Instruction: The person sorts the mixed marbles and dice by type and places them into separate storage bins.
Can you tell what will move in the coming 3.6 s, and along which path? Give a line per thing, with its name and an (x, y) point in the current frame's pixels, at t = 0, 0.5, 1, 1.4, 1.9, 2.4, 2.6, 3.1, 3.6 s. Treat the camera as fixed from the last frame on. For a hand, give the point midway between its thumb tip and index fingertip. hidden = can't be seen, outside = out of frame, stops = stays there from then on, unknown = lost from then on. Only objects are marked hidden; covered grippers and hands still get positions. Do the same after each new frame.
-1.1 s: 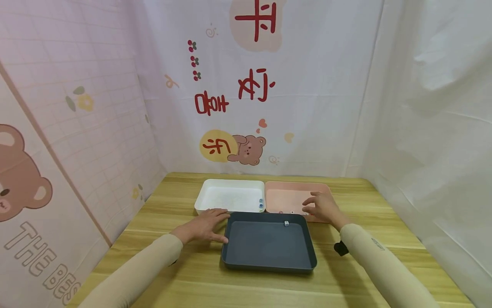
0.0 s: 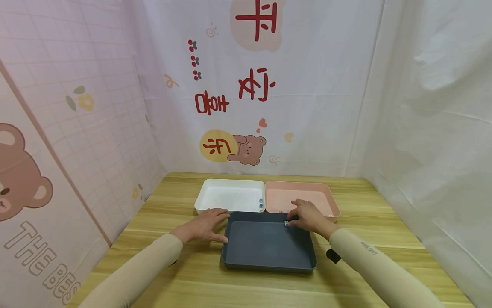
small white die: (286, 223) (286, 223) (286, 225) (286, 226) (285, 218) (300, 205) (309, 202) (328, 203) (329, 213)
right hand: (290, 224) (289, 227) (289, 228) (288, 229) (287, 221) (302, 207) (311, 204) (329, 204) (331, 203)

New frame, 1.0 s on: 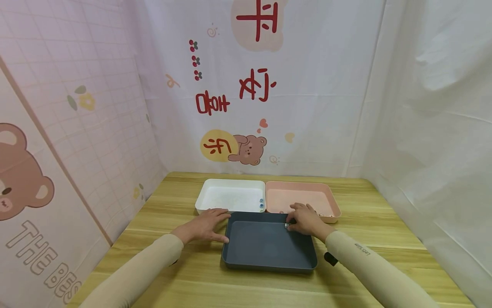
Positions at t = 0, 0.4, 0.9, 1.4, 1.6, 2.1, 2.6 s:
small white die: (287, 225) (286, 226) (285, 218) (300, 205) (310, 202) (329, 203) (330, 213)
right hand: (289, 228) (288, 229) (287, 221) (302, 207) (311, 204) (330, 204) (331, 203)

